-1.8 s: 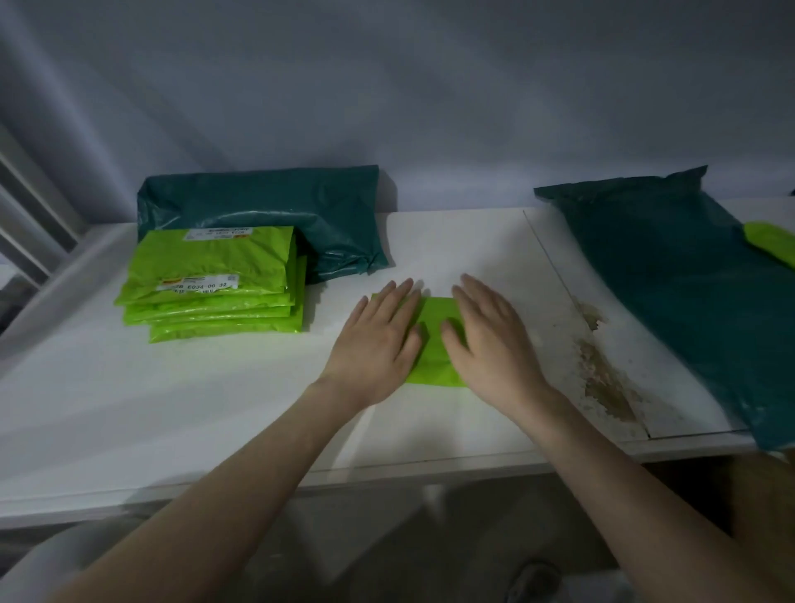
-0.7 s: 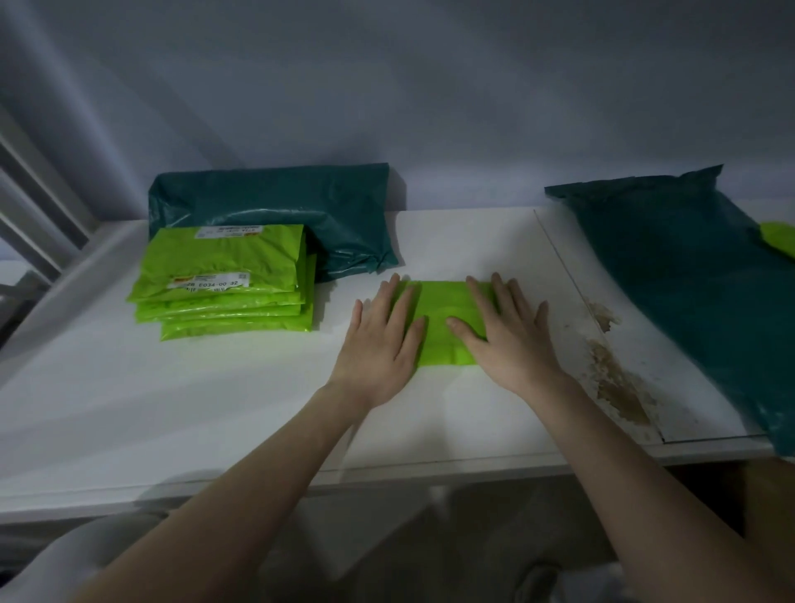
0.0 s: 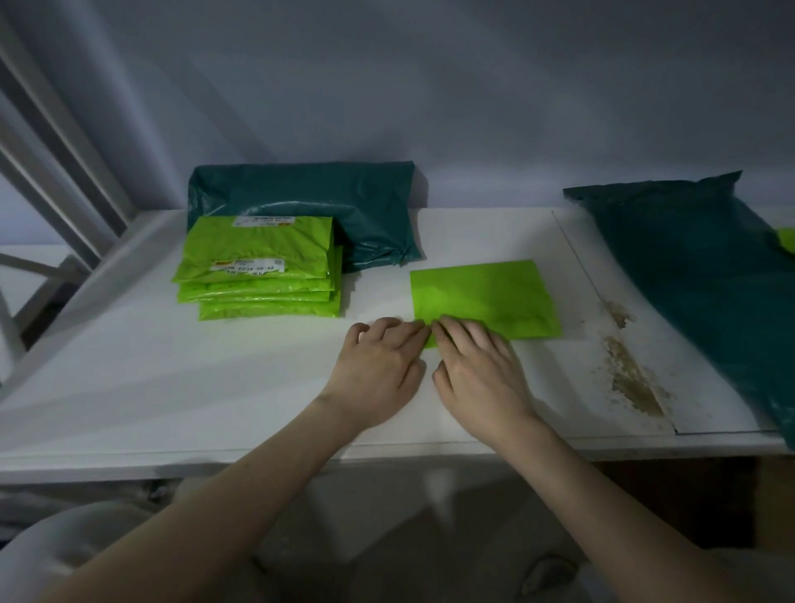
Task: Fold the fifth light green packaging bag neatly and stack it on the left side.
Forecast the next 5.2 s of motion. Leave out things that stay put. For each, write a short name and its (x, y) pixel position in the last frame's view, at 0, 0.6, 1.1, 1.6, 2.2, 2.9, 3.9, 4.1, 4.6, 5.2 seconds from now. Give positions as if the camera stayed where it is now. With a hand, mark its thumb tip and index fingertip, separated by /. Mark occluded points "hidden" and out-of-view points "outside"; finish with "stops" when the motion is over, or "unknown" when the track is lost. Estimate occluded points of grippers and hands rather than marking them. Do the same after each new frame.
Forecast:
light green packaging bag: (482, 302) (477, 294) (473, 292) (472, 292) (469, 291) (476, 295) (291, 223) (274, 233) (274, 247) (267, 238)
left hand: (414, 362)/(416, 343) (426, 355)/(414, 341) (463, 335)/(445, 327) (488, 342)/(480, 317) (492, 335)/(483, 318) (444, 299)/(429, 273) (249, 200)/(226, 189) (231, 223)/(204, 204) (231, 238)/(244, 208) (264, 191)/(258, 145)
right hand: (442, 365)/(442, 340) (448, 350)/(457, 331) (492, 341)/(496, 322) (500, 341)/(506, 328) (523, 333)/(534, 319) (524, 304)/(545, 292) (305, 226)/(341, 212) (276, 232)/(309, 230) (279, 245)/(277, 216) (312, 206)/(331, 161)

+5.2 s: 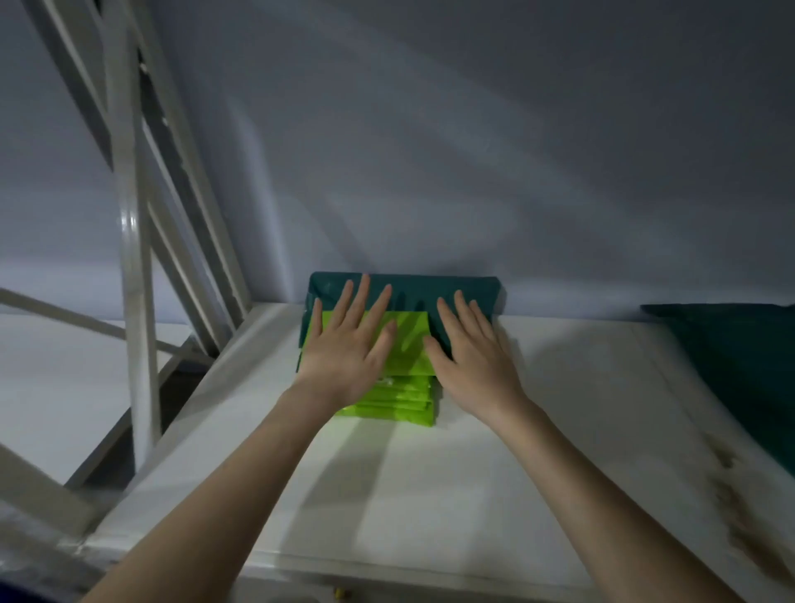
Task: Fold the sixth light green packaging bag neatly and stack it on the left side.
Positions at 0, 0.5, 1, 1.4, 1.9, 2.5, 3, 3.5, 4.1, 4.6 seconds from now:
light green packaging bag: outside outside outside outside outside outside (683, 250) (603, 291) (557, 416) (553, 413)
left hand: (391, 320)/(386, 279) (669, 323)/(647, 269) outside outside outside outside (724, 278)/(648, 234) (606, 325)/(556, 301) (537, 353)/(537, 361) (534, 388)/(533, 347)
right hand: (427, 332)/(441, 291) (734, 326)/(748, 283) outside outside outside outside outside (674, 310)/(701, 289) (620, 425)/(623, 410) (613, 417)/(622, 367)

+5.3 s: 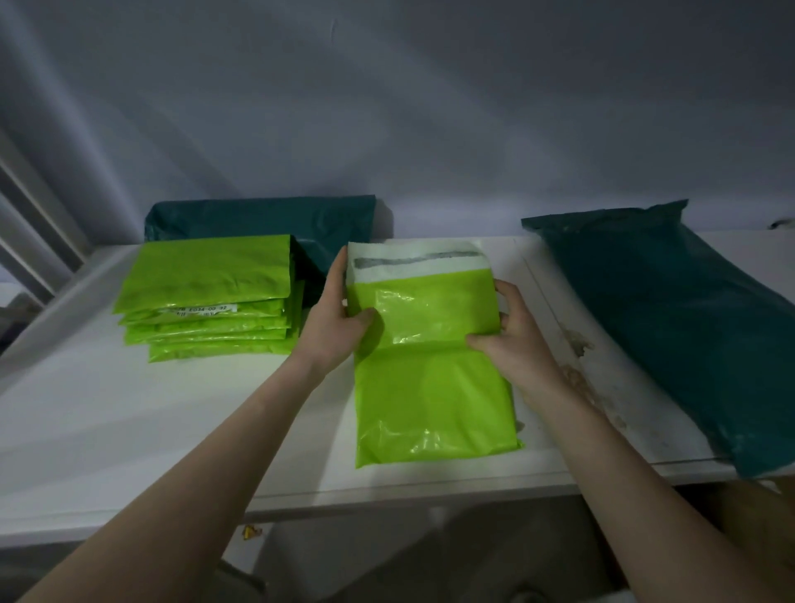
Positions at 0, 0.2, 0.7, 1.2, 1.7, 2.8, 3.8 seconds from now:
light green packaging bag: (430, 351) (437, 352) (444, 343) (435, 341) (432, 342) (432, 346) (440, 373)
left hand: (374, 311)/(351, 246) (377, 317)/(350, 263) (437, 372)/(433, 337) (434, 369)/(424, 324) (437, 361)/(422, 323) (433, 376)/(414, 326) (387, 324)/(388, 322)
right hand: (466, 341)/(476, 282) (476, 338)/(482, 284) (481, 332)/(485, 299) (493, 346)/(503, 359) (503, 346)/(510, 340) (443, 366)/(449, 330) (485, 344)/(502, 319)

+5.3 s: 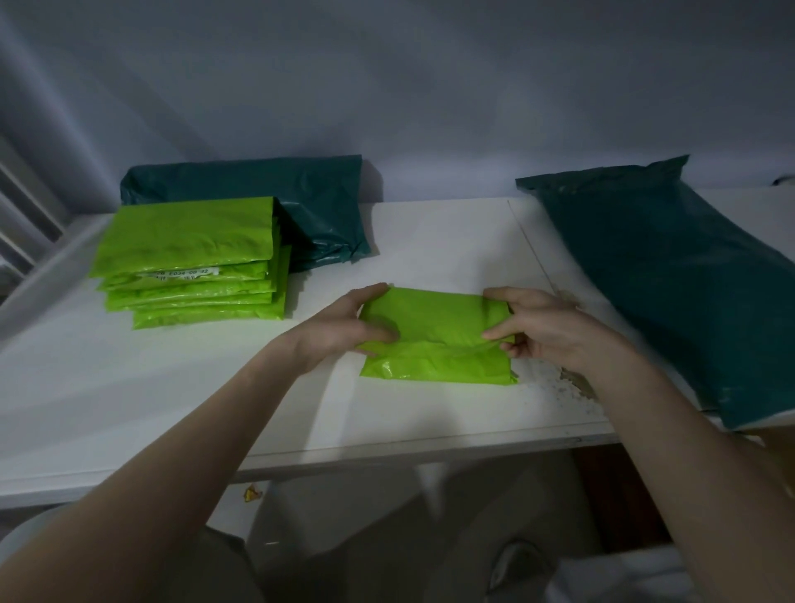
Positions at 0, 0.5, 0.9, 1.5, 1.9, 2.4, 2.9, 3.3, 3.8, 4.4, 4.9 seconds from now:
light green packaging bag: (439, 336) (443, 340) (448, 341) (447, 343) (446, 343) (431, 318) (448, 295) stops
left hand: (399, 335)/(395, 284) (406, 338)/(390, 290) (414, 348)/(390, 289) (429, 336)/(422, 296) (423, 339)/(424, 300) (418, 314)/(405, 278) (379, 324)/(391, 307) (391, 349)/(388, 331) (414, 341)/(414, 302) (449, 345)/(430, 326) (468, 348)/(455, 330)
right hand: (479, 339)/(474, 293) (488, 346)/(470, 301) (486, 359)/(478, 309) (433, 334)/(438, 299) (430, 334)/(433, 300) (414, 337)/(422, 297) (423, 320)/(428, 295) (408, 352)/(410, 327) (431, 348)/(434, 316) (463, 340)/(463, 300) (489, 334)/(496, 315)

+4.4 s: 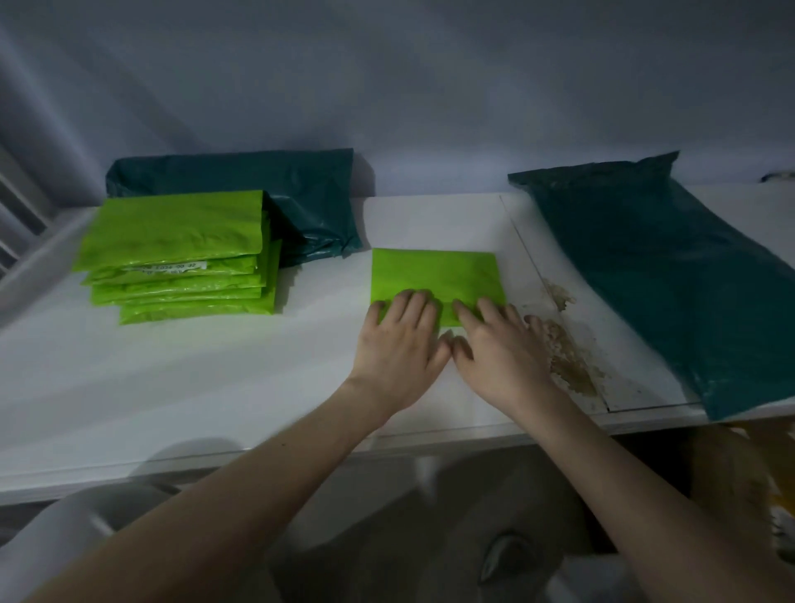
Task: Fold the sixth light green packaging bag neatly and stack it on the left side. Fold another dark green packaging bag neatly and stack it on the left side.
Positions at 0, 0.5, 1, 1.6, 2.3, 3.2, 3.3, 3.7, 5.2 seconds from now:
light green packaging bag: (437, 288) (435, 289) (439, 289) (425, 227) (182, 196) (167, 221) stops
dark green packaging bag: (663, 272) (663, 272) (663, 272) (663, 272) (663, 272) (663, 272) (663, 272) (663, 272) (593, 277)
left hand: (440, 339)/(421, 320) (459, 343)/(446, 325) (392, 287)/(371, 257) (365, 255)/(356, 224) (130, 199)/(100, 173) (189, 157)/(166, 100) (249, 148)/(223, 90) (502, 205)/(474, 160) (567, 216)/(550, 199)
right hand: (454, 334)/(454, 295) (479, 328)/(487, 309) (502, 304)/(519, 310) (474, 266)/(492, 255) (213, 197)/(239, 180) (293, 175)/(322, 135) (350, 158)/(374, 119) (636, 200)/(657, 157) (680, 248)/(684, 218)

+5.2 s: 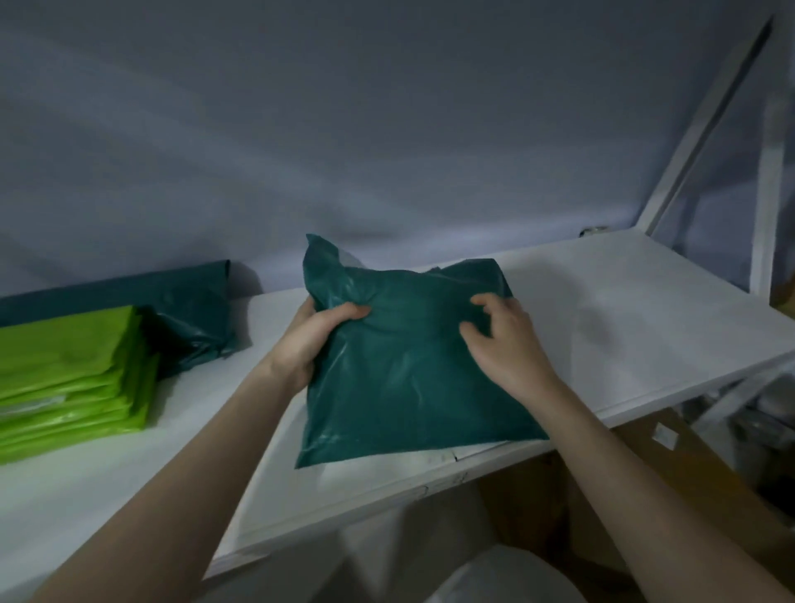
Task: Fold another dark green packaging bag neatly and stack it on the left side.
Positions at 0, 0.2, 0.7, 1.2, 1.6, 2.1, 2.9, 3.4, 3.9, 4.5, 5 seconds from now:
dark green packaging bag: (416, 348) (391, 340) (334, 329) (316, 298) (311, 279) (301, 266) (354, 371) (366, 390) (357, 383) (367, 408) (365, 407)
left hand: (371, 309)/(366, 294) (307, 319)/(308, 292) (110, 238)/(185, 256) (106, 269)/(110, 227) (23, 182)/(61, 205) outside (190, 284)/(202, 288) (280, 339)/(269, 321) (302, 388)/(293, 358) (303, 321)/(292, 301) (328, 324)/(325, 301)
right hand: (462, 319)/(468, 294) (454, 288)/(476, 270) (427, 238)/(448, 269) (418, 282)/(417, 231) (411, 206)/(415, 241) (440, 141)/(443, 175) (419, 269)/(410, 273) (376, 328)/(405, 294) (339, 394)/(352, 354) (349, 322)/(358, 293) (330, 320)/(332, 298)

